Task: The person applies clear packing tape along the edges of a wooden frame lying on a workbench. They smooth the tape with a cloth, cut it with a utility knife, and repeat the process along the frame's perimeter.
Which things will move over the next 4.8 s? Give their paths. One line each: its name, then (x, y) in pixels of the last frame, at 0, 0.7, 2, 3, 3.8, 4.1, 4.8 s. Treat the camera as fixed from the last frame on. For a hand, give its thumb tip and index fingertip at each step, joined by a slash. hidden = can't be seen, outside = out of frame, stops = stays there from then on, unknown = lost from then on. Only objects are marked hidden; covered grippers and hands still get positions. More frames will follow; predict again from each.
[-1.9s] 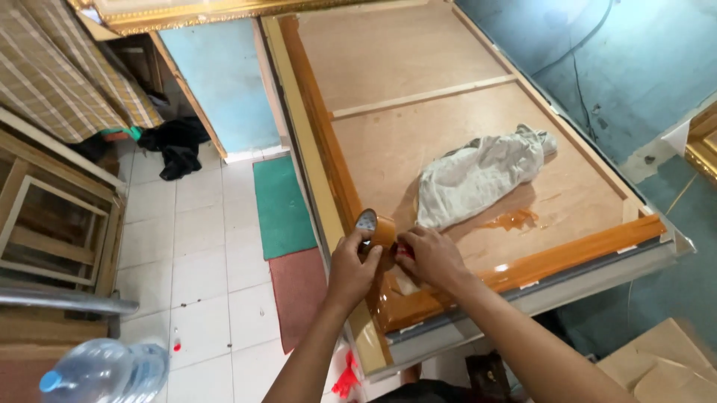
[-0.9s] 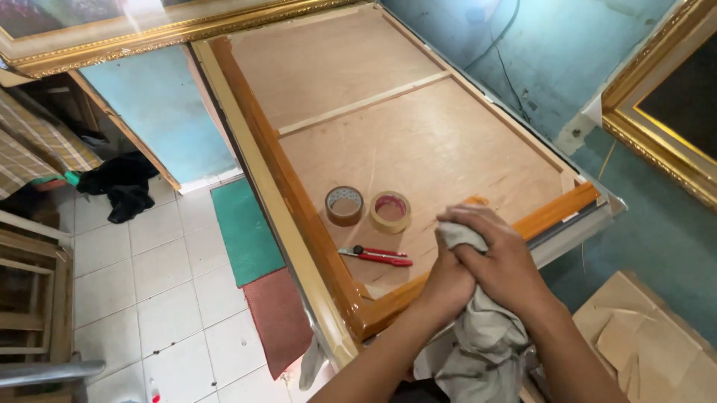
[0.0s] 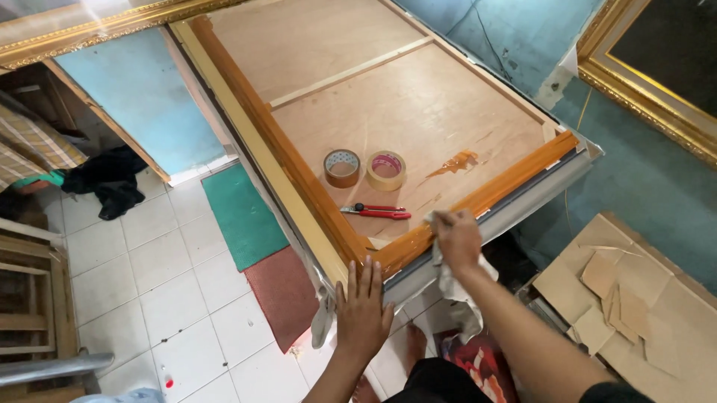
light grey cloth: (459, 285) (522, 228) (619, 157) (597, 157) (596, 166) (595, 168) (588, 159)
left hand: (394, 302)/(378, 262) (436, 273)/(432, 231) (535, 200)/(536, 166) (551, 188)/(556, 155) stops
right hand: (433, 217)/(435, 213) (457, 219)/(461, 218) (539, 176)/(532, 156) (579, 157)/(574, 135) (581, 137)/(574, 128) (582, 135)/(573, 130) (582, 128)/(578, 126)

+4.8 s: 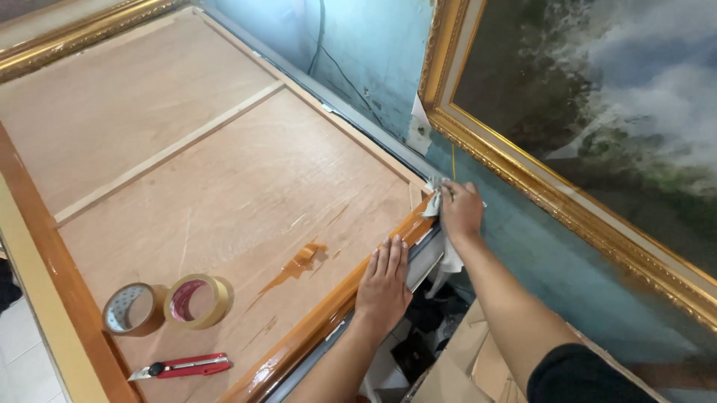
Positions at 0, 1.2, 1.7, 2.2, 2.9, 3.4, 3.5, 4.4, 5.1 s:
light grey cloth: (446, 241) (384, 344) outside outside outside outside outside (380, 312) (446, 248)
left hand: (405, 283)/(406, 244) outside outside outside outside outside outside outside/(260, 378) (392, 311)/(375, 266)
right hand: (446, 188)/(443, 183) (369, 265)/(378, 259) outside outside outside (224, 390)/(246, 378) (229, 385)/(248, 377) (364, 279)/(367, 265) (440, 189)/(444, 196)

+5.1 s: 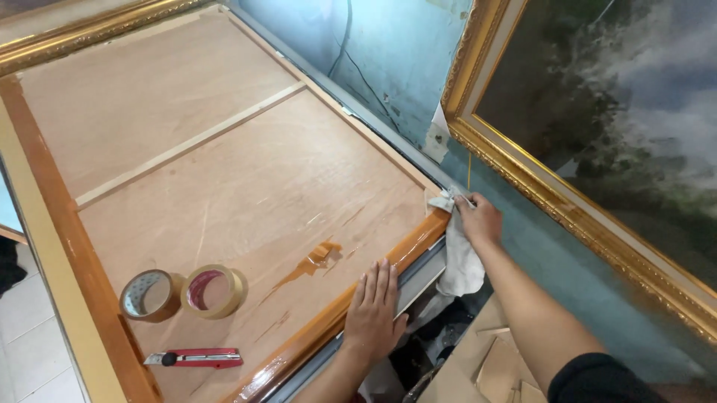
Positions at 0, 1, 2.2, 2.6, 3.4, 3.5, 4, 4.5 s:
light grey cloth: (460, 255) outside outside outside outside outside outside outside
red utility knife: (197, 358) (187, 354) outside outside outside outside outside outside
left hand: (408, 314)/(394, 268) outside outside outside outside outside outside outside
right hand: (458, 196)/(461, 203) (179, 369)/(189, 332) outside outside outside outside outside outside

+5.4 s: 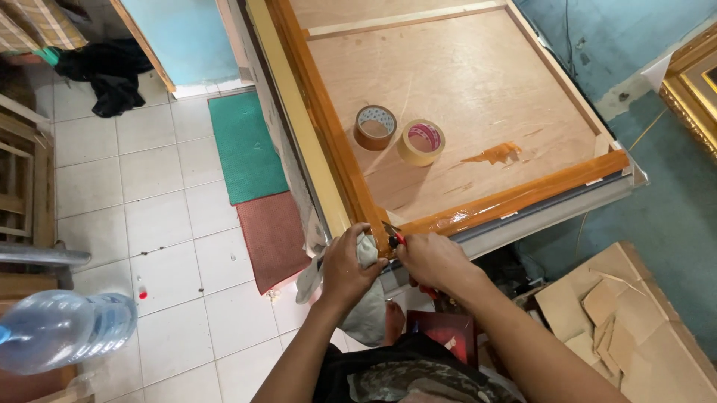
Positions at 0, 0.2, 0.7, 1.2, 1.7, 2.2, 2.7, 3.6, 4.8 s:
light grey cloth: (365, 308) (363, 310) (364, 313) (330, 288) (362, 313) (363, 315) (333, 287) (337, 282) hidden
red utility knife: (400, 241) (400, 245) (412, 257) (453, 256) (448, 265) (449, 241) (439, 233) (429, 231) (630, 175)
left hand: (387, 263)/(368, 225) (386, 261)/(367, 225) (386, 264)/(370, 225) (378, 270)/(389, 233) (387, 265)/(394, 235) (390, 263)/(397, 234) (389, 264)/(405, 234) (401, 259)/(412, 228) (512, 214)/(538, 185)
right hand: (402, 242)/(413, 259) (404, 246)/(414, 261) (403, 253)/(412, 257) (444, 253)/(453, 276) (438, 251)/(439, 272) (444, 245)/(449, 261) (437, 238)/(440, 245) (436, 237)/(444, 244) (628, 176)/(621, 195)

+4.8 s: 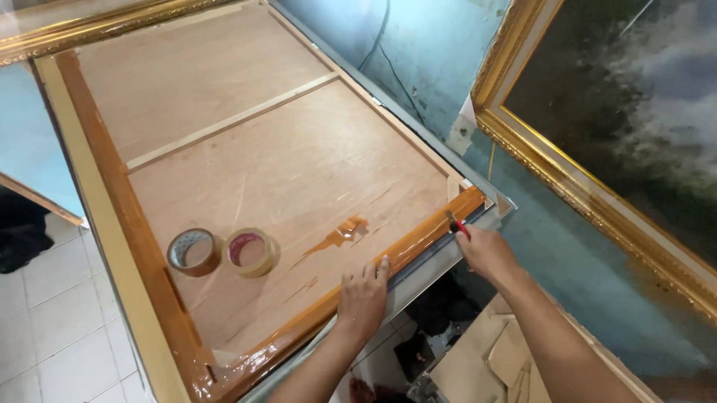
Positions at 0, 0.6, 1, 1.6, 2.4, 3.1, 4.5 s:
red utility knife: (460, 228) (465, 207) (460, 205) (479, 216) (464, 218) (479, 225) (481, 184)
left hand: (372, 295)/(385, 258) (398, 266)/(400, 251) (400, 265)/(401, 252) (398, 265)/(399, 251) (399, 266)/(399, 250) stops
right hand: (458, 231)/(461, 250) (472, 209)/(477, 220) (473, 210)/(475, 222) (479, 202)/(466, 209) (465, 198)/(454, 210) (475, 204)/(460, 217) (475, 186)/(496, 197)

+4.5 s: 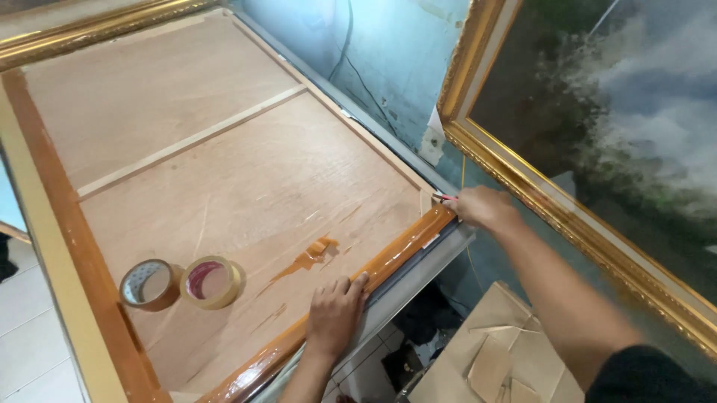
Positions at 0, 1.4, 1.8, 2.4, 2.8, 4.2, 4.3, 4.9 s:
light grey cloth: hidden outside outside outside (413, 303) outside outside outside
red utility knife: (447, 199) (308, 229) stops
left hand: (366, 293)/(366, 277) outside outside outside/(232, 392) (342, 346)/(323, 304) outside/(165, 372) outside/(163, 376) outside/(151, 379)
right hand: (440, 201)/(463, 211) (217, 401)/(225, 372) (259, 394)/(227, 376) (302, 346)/(284, 330) (403, 258)/(391, 242) (234, 397)/(218, 381) (261, 381)/(245, 361) (216, 402)/(207, 392)

